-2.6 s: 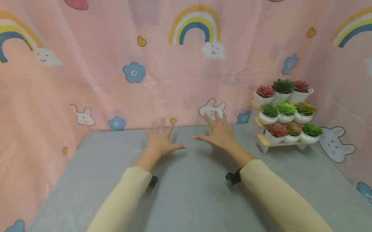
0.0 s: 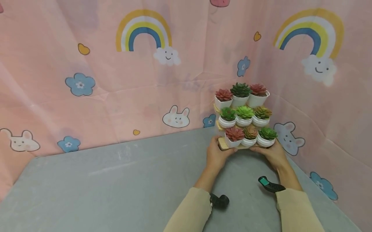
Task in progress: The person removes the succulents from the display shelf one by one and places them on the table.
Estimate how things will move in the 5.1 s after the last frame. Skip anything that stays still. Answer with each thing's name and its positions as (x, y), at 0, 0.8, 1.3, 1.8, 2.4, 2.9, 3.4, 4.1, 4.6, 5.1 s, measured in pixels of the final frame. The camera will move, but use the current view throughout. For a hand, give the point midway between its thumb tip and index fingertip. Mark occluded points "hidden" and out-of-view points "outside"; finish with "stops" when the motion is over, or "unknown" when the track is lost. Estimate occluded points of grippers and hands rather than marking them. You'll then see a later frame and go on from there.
wooden tiered display shelf: (241, 130) (240, 131) (241, 131) (242, 131) (227, 133) (225, 133) (224, 133) (227, 132) stops
pink succulent in square white pot: (234, 137) (233, 137) (231, 137) (230, 138) (213, 141) (209, 143) (207, 141) (212, 140) (211, 140) (190, 131)
brown succulent in round white pot: (249, 137) (248, 136) (247, 136) (245, 137) (228, 140) (223, 142) (222, 142) (225, 141) stops
green succulent in round white pot: (267, 137) (266, 137) (264, 137) (262, 137) (244, 139) (240, 142) (238, 142) (242, 141) stops
green red-centered succulent in round white pot: (227, 118) (227, 117) (226, 117) (225, 118) (210, 121) (207, 122) (206, 121) (211, 120) stops
lime succulent in round white pot: (244, 117) (244, 116) (243, 116) (242, 117) (225, 119) (222, 121) (222, 120) (225, 119) stops
left hand: (234, 142) (234, 142) (233, 143) (231, 143) (217, 147) (212, 147) (209, 145) (216, 139) (216, 140) (195, 132)
right hand: (259, 137) (258, 138) (258, 138) (257, 139) (244, 142) (243, 144) (244, 144) stops

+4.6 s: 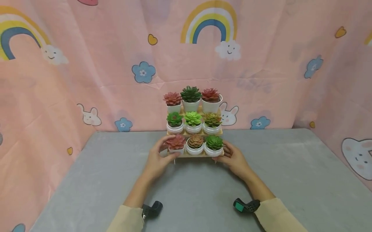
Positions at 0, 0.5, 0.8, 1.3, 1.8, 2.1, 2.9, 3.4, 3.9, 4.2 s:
pink succulent in square white pot: (177, 144) (156, 132) (156, 132) (159, 134) stops
left hand: (182, 144) (163, 134) (163, 132) (165, 134) (167, 131) (164, 127) (183, 127) (197, 138) (201, 144) (203, 147)

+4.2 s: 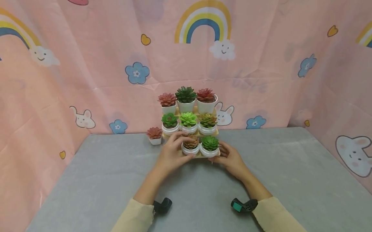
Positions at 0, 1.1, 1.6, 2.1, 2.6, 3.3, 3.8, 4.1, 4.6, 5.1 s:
brown succulent in round white pot: (191, 146) (180, 137) (144, 123) (136, 132) (139, 137) stops
left hand: (199, 148) (187, 140) (153, 126) (145, 132) (148, 137) (148, 137) (153, 125) (168, 127) (196, 142) (213, 146)

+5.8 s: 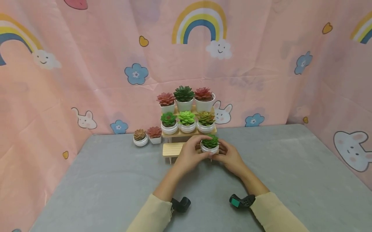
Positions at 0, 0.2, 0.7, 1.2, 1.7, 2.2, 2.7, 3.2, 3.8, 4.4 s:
green succulent in round white pot: (210, 144) (210, 145) (193, 139) (152, 128) (128, 125) (124, 133) (125, 137) stops
left hand: (217, 146) (216, 145) (199, 141) (159, 131) (136, 125) (132, 132) (132, 138) (132, 135) (144, 117) (176, 119)

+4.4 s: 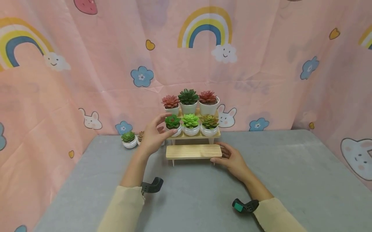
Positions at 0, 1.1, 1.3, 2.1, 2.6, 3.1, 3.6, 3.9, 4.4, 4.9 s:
green red-centered succulent in round white pot: (173, 125) (170, 125) (165, 123) (152, 138) (155, 146) (156, 150) stops
left hand: (180, 122) (178, 124) (172, 123) (160, 138) (163, 146) (164, 150) (164, 148) (161, 136) (185, 127) (196, 123)

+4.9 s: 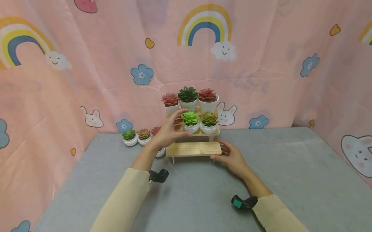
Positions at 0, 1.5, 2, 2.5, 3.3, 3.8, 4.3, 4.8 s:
lime succulent in round white pot: (191, 122) (172, 122) (144, 127) (134, 137) (139, 149) stops
left hand: (195, 121) (179, 122) (152, 127) (141, 136) (146, 148) (146, 149) (149, 137) (176, 125)

